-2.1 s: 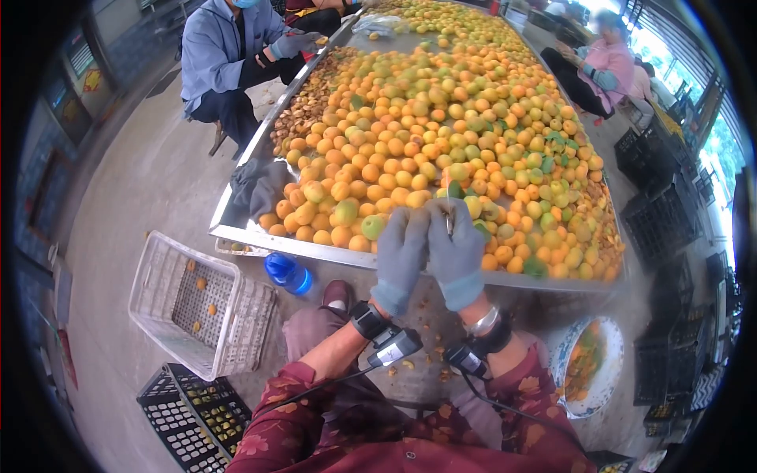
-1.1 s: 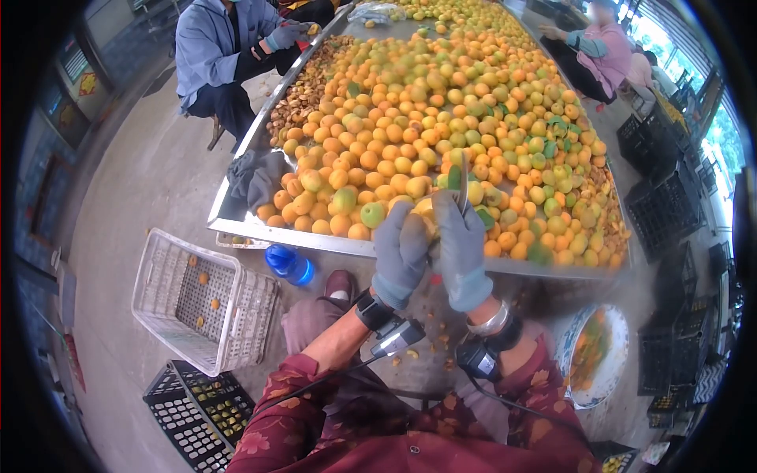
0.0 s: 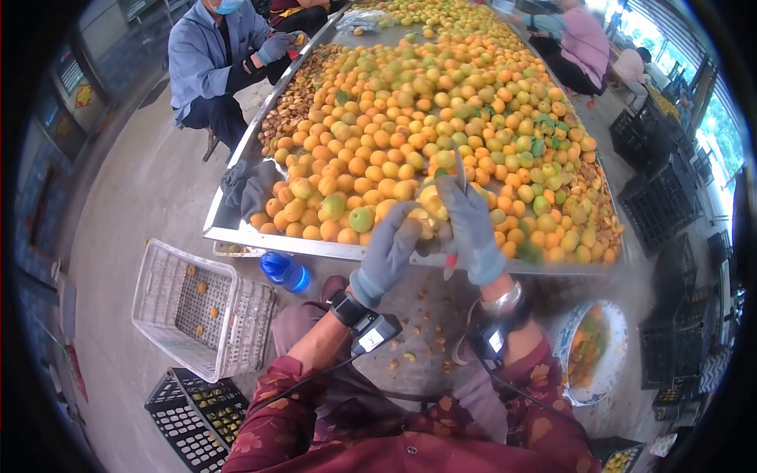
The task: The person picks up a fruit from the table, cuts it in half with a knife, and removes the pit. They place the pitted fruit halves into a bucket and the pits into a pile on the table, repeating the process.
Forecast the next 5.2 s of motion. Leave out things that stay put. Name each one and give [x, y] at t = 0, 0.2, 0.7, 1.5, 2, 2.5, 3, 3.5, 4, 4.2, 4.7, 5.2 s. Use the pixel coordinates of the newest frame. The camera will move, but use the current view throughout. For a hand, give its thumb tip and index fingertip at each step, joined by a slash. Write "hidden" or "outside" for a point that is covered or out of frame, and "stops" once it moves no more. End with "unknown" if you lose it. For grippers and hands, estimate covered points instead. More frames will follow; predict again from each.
red-handled paring knife: [460, 199] [463, 198] [452, 202] [445, 201] [448, 202] [412, 209] [404, 208] [413, 214] [425, 218] [420, 220] [438, 209] [427, 211]
yellow apricot: [428, 213] [428, 209] [381, 192] [390, 198] [383, 201] [376, 193] [373, 191] [380, 199] [385, 202] [369, 192] [396, 205] [400, 203]
left hand: [413, 225]/[419, 205] [414, 214]/[424, 196] [372, 189]/[389, 179] [392, 203]/[396, 181] [395, 212]/[403, 184] [378, 196]/[391, 174] [377, 194]/[387, 168] [386, 202]/[396, 178] [391, 203]/[402, 182] [377, 194]/[388, 175] [397, 206]/[408, 188] [397, 203]/[406, 204]
right hand: [443, 179]/[433, 189] [445, 180]/[436, 185] [432, 186]/[423, 187] [422, 195]/[420, 193] [420, 193]/[417, 197] [407, 217]/[409, 220] [404, 222]/[410, 227] [413, 221]/[412, 231] [417, 225]/[411, 242] [417, 220]/[410, 238] [410, 205]/[421, 206] [399, 211]/[418, 206]

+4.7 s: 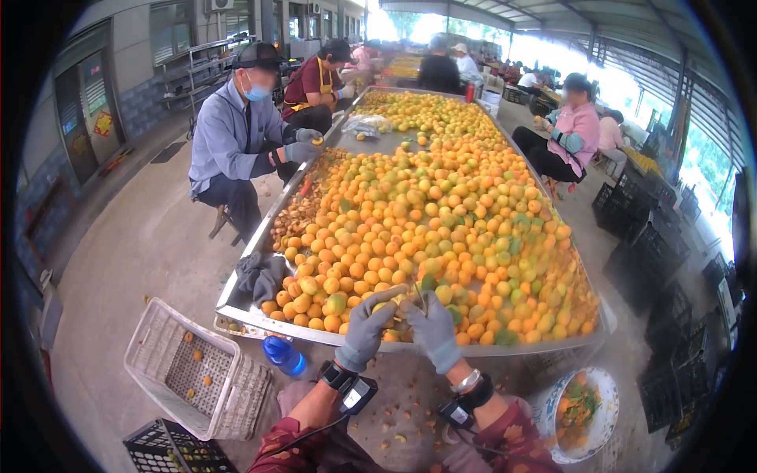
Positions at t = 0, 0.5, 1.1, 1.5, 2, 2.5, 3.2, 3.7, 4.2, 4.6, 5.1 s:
red-handled paring knife: [423, 307] [414, 310] [421, 312] [426, 306] [430, 318] [432, 327] [422, 342] [420, 331] [428, 331] [449, 313] [451, 313]
yellow apricot: [390, 305] [393, 304] [399, 307] [401, 307] [405, 311] [408, 311] [405, 317] [400, 321] [402, 318] [392, 312] [399, 312]
left hand: [391, 306]/[400, 292] [391, 303]/[398, 304] [394, 307]/[400, 306] [400, 305]/[405, 300] [407, 315]/[410, 302] [412, 318]/[413, 303] [410, 319]/[408, 306] [413, 327]/[405, 308] [413, 324]/[410, 307] [395, 300]/[399, 295] [397, 298]/[402, 294]
right hand: [402, 305]/[410, 306] [393, 310]/[408, 306] [405, 304]/[406, 307] [410, 297]/[407, 303] [416, 291]/[411, 302] [412, 296]/[410, 304] [414, 306]/[411, 315] [415, 309]/[411, 317] [417, 306]/[414, 317] [452, 290]/[440, 295] [453, 293]/[443, 297]

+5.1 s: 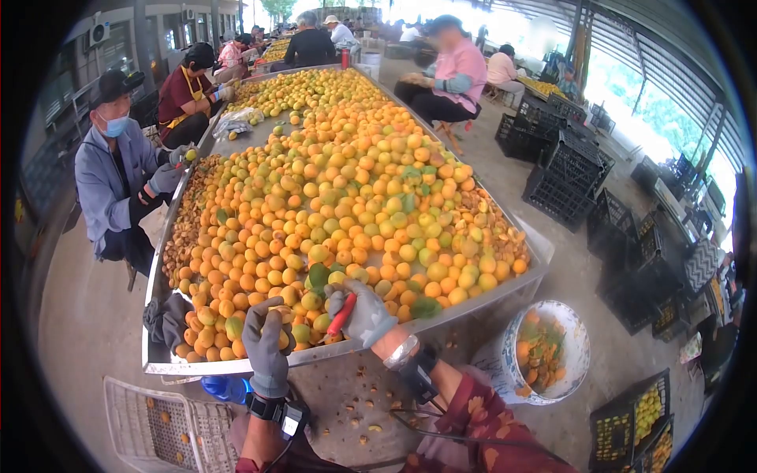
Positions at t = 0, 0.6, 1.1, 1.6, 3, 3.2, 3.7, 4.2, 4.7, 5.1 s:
red-handled paring knife: [349, 303] [337, 307] [333, 315] [317, 341] [316, 340] [316, 339] [317, 338] [321, 337] stops
left hand: [272, 312]/[278, 304] [271, 312]/[277, 302] [272, 312]/[279, 303] [283, 318]/[281, 305] [298, 323]/[287, 306] [299, 323]/[286, 307] [298, 323]/[287, 307] [300, 326]/[288, 309] stops
right hand: [343, 280]/[334, 287] [330, 286]/[319, 294] [322, 293]/[312, 299] [303, 308]/[298, 329] [300, 297]/[296, 329] [300, 297]/[297, 332] [299, 299]/[297, 329] [305, 296]/[304, 326] [299, 299]/[304, 326] [297, 302]/[303, 322]

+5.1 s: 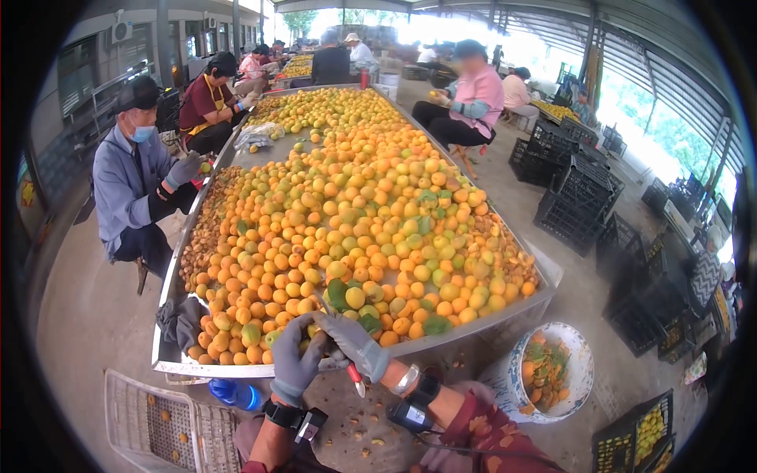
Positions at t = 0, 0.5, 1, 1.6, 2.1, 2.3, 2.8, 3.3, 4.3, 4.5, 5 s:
red-handled paring knife: [342, 346] [344, 348] [336, 347] [328, 371] [294, 435] [279, 466] outside outside [369, 431] [338, 412] [367, 397]
yellow apricot: [313, 332] [313, 332] [312, 336] [304, 367] [264, 435] [247, 468] hidden hidden hidden [258, 430] [340, 397]
left hand: [320, 337]/[313, 320] [319, 338]/[311, 317] [325, 342]/[313, 323] [309, 374]/[295, 357] [269, 447]/[259, 427] outside/[234, 460] unknown
right hand: [319, 313]/[322, 331] [316, 311]/[318, 332] [323, 320]/[316, 331] [304, 346]/[302, 364] [260, 412]/[274, 433] [240, 445]/[256, 463] unknown

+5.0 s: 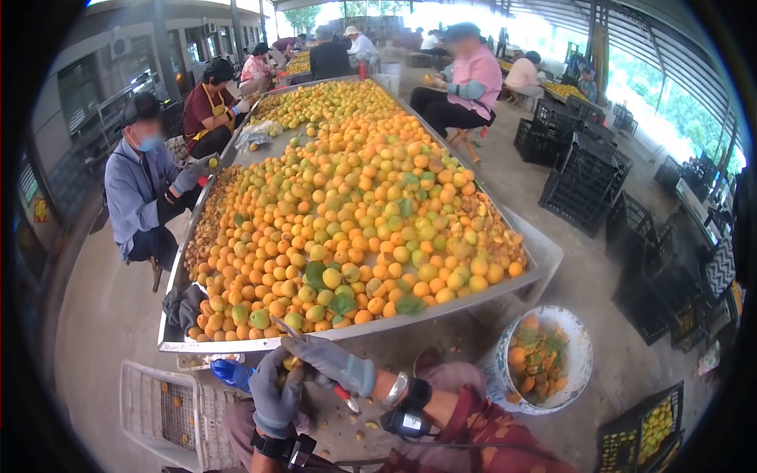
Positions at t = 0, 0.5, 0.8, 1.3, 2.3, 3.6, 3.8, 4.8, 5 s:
red-handled paring knife: [317, 367] [319, 369] [316, 369] [310, 372] [313, 355] [298, 370] [295, 372] [313, 390] [314, 390]
yellow apricot: [291, 363] [297, 364] [296, 362] [282, 367] [293, 357] [260, 359] [267, 358] stops
left hand: [298, 367]/[288, 351] [309, 364]/[290, 350] [309, 362]/[289, 350] [286, 365]/[283, 359] [295, 364]/[290, 346] [260, 367]/[249, 346] [266, 369]/[255, 345] stops
right hand: [286, 340]/[294, 360] [298, 344]/[293, 357] [298, 341]/[297, 363] [285, 348]/[294, 377] [293, 346]/[291, 351] [303, 399]/[287, 377] [288, 375]/[290, 384] [287, 373]/[294, 395] [287, 374]/[293, 391]

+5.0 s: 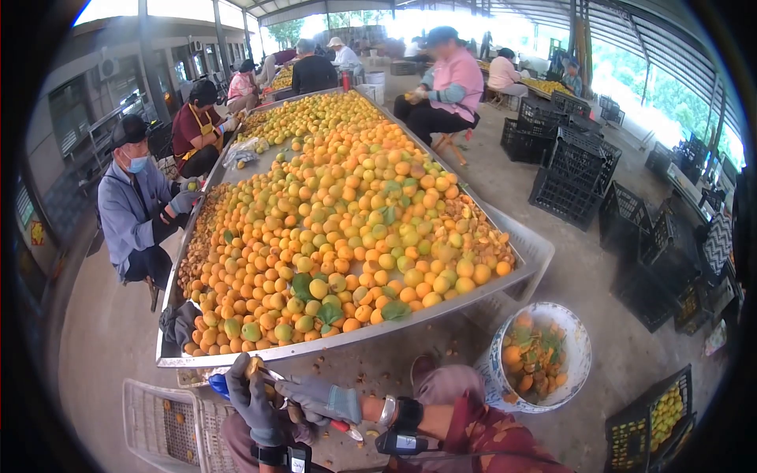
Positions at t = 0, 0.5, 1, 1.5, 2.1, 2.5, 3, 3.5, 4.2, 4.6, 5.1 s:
red-handled paring knife: [303, 397] [303, 398] [303, 397] [299, 396] [287, 381] [301, 373] [297, 369] [302, 362] [305, 370] [300, 369] [290, 376]
yellow apricot: [255, 371] [257, 371] [253, 379] [254, 381] [239, 374] [277, 381] [283, 381] [286, 382] [286, 378] [285, 384] [274, 395]
left hand: [253, 375]/[244, 359] [252, 373]/[244, 360] [237, 373]/[243, 362] [238, 372]/[246, 364] [231, 369]/[237, 361] [278, 390]/[274, 367] [277, 385]/[274, 368] [274, 383]/[279, 369] [286, 381]/[273, 363] [286, 385]/[277, 371] [262, 387]/[268, 377]
right hand: [275, 383]/[283, 400] [276, 383]/[281, 400] [278, 389]/[278, 403] [277, 391]/[279, 405] [275, 388]/[279, 405] [275, 362]/[286, 367] [278, 360]/[284, 368] [282, 361]/[281, 361] [281, 358]/[285, 363] [279, 366]/[281, 370] [273, 382]/[273, 378]

